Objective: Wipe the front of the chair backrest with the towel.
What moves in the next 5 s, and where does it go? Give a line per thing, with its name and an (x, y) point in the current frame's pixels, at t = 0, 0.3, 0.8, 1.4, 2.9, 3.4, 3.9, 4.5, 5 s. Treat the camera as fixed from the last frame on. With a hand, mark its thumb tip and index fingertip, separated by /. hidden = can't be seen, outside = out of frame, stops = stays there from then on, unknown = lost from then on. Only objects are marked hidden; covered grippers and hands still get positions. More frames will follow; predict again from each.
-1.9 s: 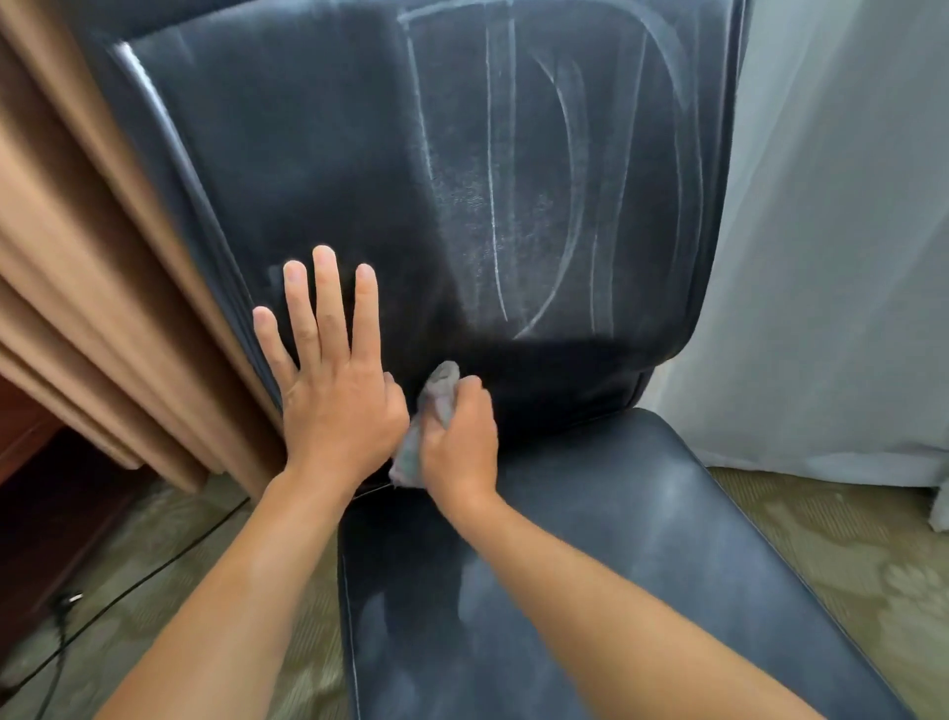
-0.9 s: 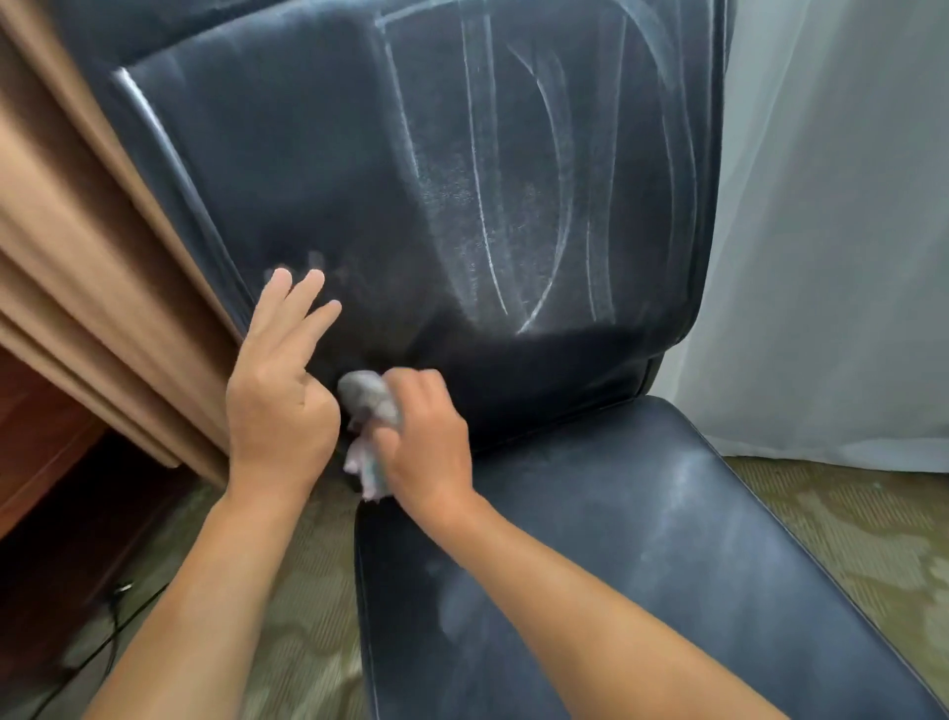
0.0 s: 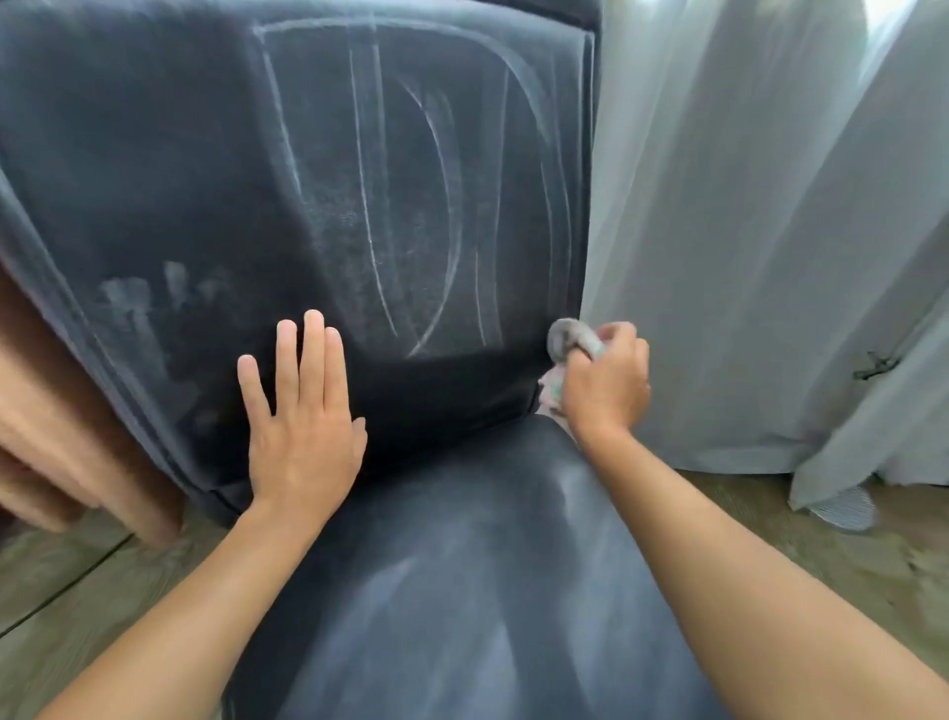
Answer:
small grey towel: (565, 365) (523, 366) (542, 408) (531, 387) (498, 43) (521, 224) (510, 57) (432, 39) (268, 56)
black leather swivel chair: (363, 312) (358, 306) (360, 313) (367, 313) (333, 320) (326, 327) (315, 304) (309, 289) (311, 289)
left hand: (346, 414)/(314, 326) (355, 417)/(335, 325) (354, 417)/(335, 327) (348, 411)/(328, 326) (344, 422)/(323, 327) (317, 377)/(290, 299) (240, 210)/(160, 68) (226, 202)/(136, 62) (229, 205)/(137, 58)
right hand: (587, 346)/(597, 338) (525, 368)/(540, 344) (556, 401)/(566, 395) (555, 367)/(557, 377) (504, 26)/(515, 5) (515, 208)/(520, 192) (520, 49)/(533, 24) (444, 62)/(436, 2) (226, 93)/(249, 87)

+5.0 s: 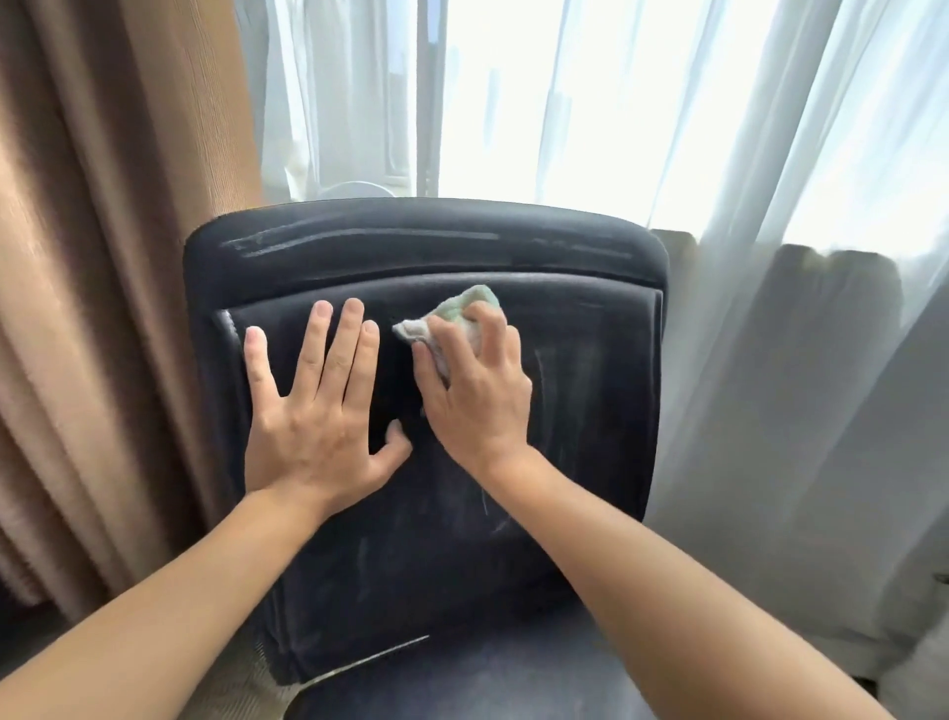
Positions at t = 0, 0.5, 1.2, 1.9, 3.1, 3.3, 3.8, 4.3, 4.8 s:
small grey towel: (448, 319) (553, 332) (530, 356) (414, 283) (473, 366) (451, 404) (484, 406) (492, 506) (506, 428)
black leather swivel chair: (445, 490) (448, 478) (448, 476) (455, 473) (453, 480) (451, 477) (451, 477) (451, 486) (450, 472)
left hand: (388, 411)/(358, 317) (394, 410)/(366, 318) (393, 406)/(367, 317) (349, 405)/(367, 333) (402, 415)/(408, 343) (403, 416)/(407, 343) (402, 412)/(409, 341) (445, 441)/(457, 367) (467, 448)/(482, 379)
right hand: (416, 345)/(428, 335) (547, 323)/(568, 317) (534, 342)/(542, 340) (421, 259)/(431, 261) (478, 347)/(481, 343) (449, 394)/(440, 389) (488, 388)/(479, 386) (491, 498)/(499, 493) (511, 421)/(506, 422)

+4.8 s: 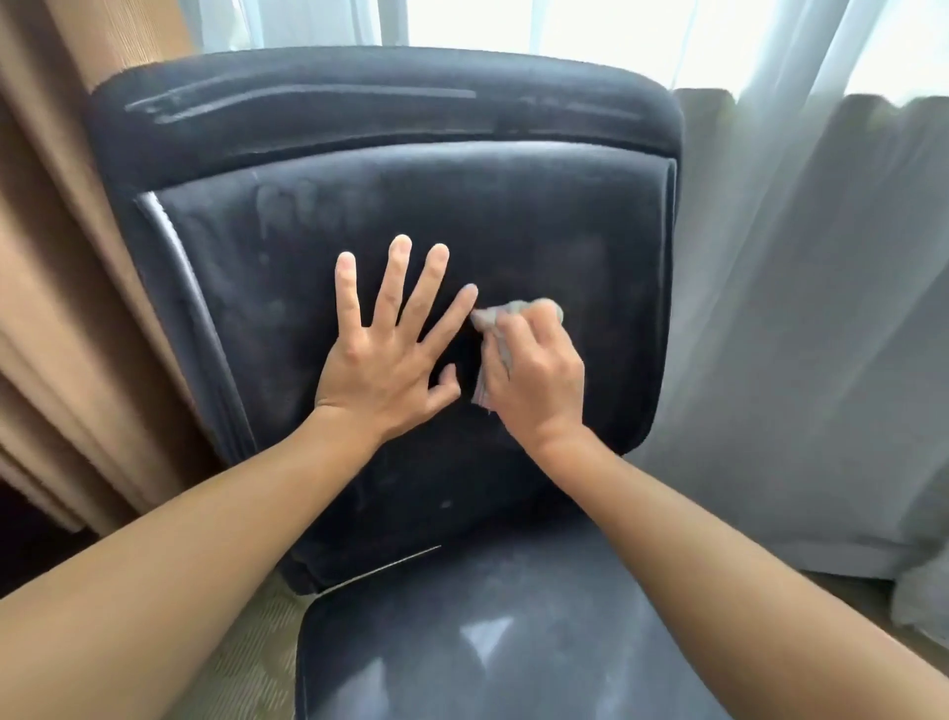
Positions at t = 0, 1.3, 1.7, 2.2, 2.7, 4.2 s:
small grey towel: (500, 336) (526, 411) (558, 403) (623, 337) (625, 292) (379, 184)
left hand: (456, 360)/(468, 279) (452, 354)/(468, 278) (456, 356)/(473, 279) (454, 352)/(469, 275) (455, 352)/(469, 273) (436, 358)/(441, 317)
right hand: (505, 328)/(500, 330) (547, 392)/(558, 409) (582, 389)/(589, 407) (649, 318)/(660, 337) (659, 268)/(668, 290) (375, 173)/(394, 171)

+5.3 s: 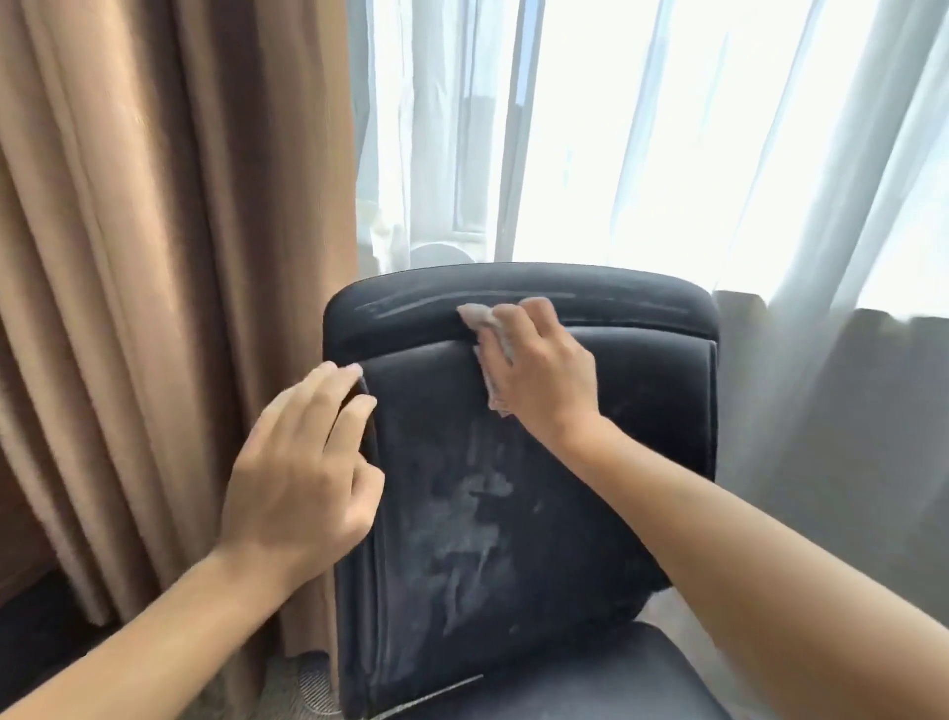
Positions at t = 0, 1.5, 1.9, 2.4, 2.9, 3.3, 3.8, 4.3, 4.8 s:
small grey towel: (488, 343) (410, 277) (537, 283) (647, 294) (686, 372) (407, 499) (422, 528) (414, 576) (475, 567)
black leather swivel chair: (519, 534) (530, 506) (542, 493) (536, 492) (558, 510) (557, 513) (543, 505) stops
left hand: (346, 450)/(359, 400) (352, 355)/(347, 262) (464, 363)/(437, 293) (495, 354)/(473, 277) (502, 352)/(484, 274) (490, 352)/(476, 274) (489, 353)/(470, 275) (493, 353)/(472, 275) (498, 354)/(478, 275)
right hand: (482, 332)/(487, 316) (430, 279)/(418, 266) (545, 273)/(542, 250) (646, 282)/(641, 278) (694, 390)/(688, 360) (386, 528)/(392, 492) (412, 546)/(417, 509) (426, 563)/(426, 577) (491, 564)/(491, 583)

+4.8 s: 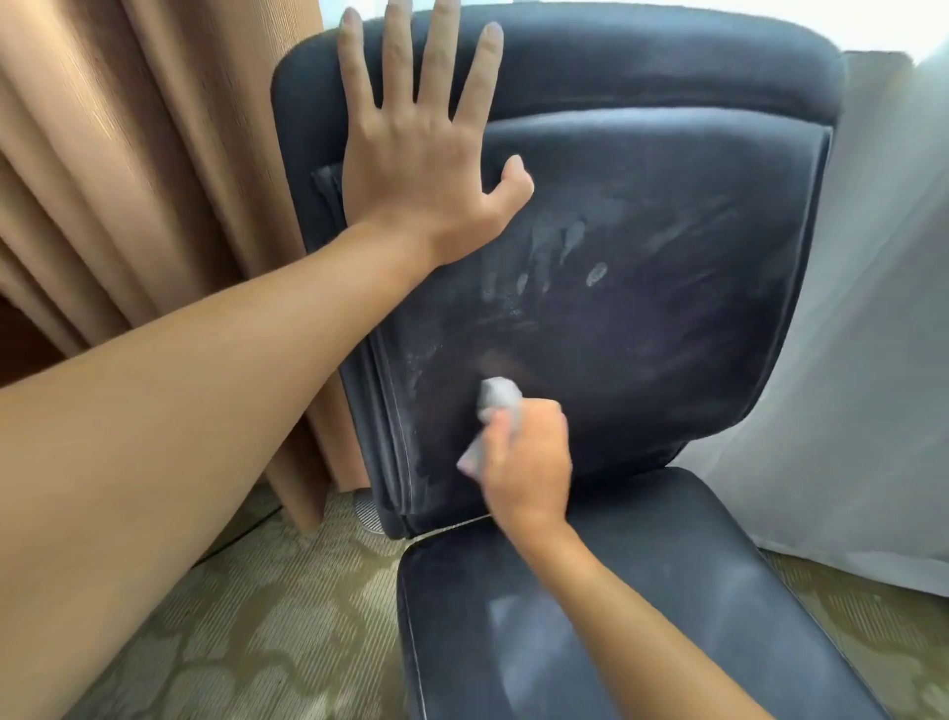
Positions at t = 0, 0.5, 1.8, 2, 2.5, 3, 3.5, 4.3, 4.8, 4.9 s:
small grey towel: (492, 416) (523, 395) (706, 221) (491, 262) (430, 326) (421, 400) (421, 498) (555, 473) outside outside
black leather swivel chair: (571, 344) (574, 348) (561, 352) (554, 352) (566, 348) (576, 363) (567, 354) (482, 468) outside outside
left hand: (509, 150)/(477, 24) (397, 56)/(454, 28) (461, 141)/(460, 43) (447, 152)/(439, 51) (452, 156)/(442, 47) (460, 164)/(449, 43) (462, 180)/(440, 48) (329, 225)/(284, 56) outside outside
right hand: (510, 412)/(510, 431) (528, 375)/(522, 388) (702, 220)/(726, 195) (492, 272)/(487, 248) (439, 316)/(434, 314) (425, 392)/(420, 375) (434, 516)/(423, 488) (555, 475)/(555, 439) outside/(458, 693) outside

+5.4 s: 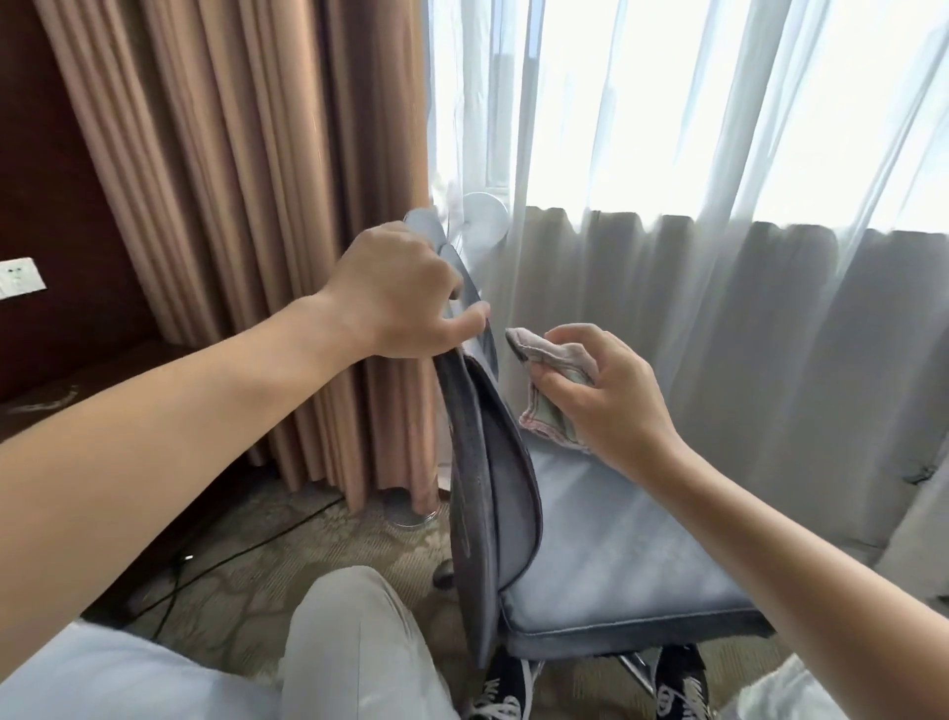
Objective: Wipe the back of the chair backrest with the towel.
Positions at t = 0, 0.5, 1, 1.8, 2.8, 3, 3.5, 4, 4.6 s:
small grey towel: (550, 383) (607, 361) (661, 415) (810, 399) (616, 356) (509, 396) (609, 382) (890, 313) (899, 359)
black leather swivel chair: (504, 460) (518, 452) (532, 456) (677, 473) (709, 458) (701, 460) (706, 458) (692, 454) (694, 448)
left hand: (484, 300)/(427, 319) (525, 286)/(511, 273) (624, 319)/(573, 299) (629, 291)/(577, 312) (658, 263)/(685, 292) (647, 258)/(680, 305) (644, 334)/(668, 269) (660, 359)/(692, 271) (633, 354)/(691, 279)
right hand: (537, 362)/(545, 345) (594, 335)/(604, 316) (645, 391)/(651, 354) (812, 377)/(833, 364) (628, 339)/(630, 366) (510, 363)/(537, 368) (612, 368)/(628, 386) (919, 301)/(903, 315) (936, 342)/(923, 356)

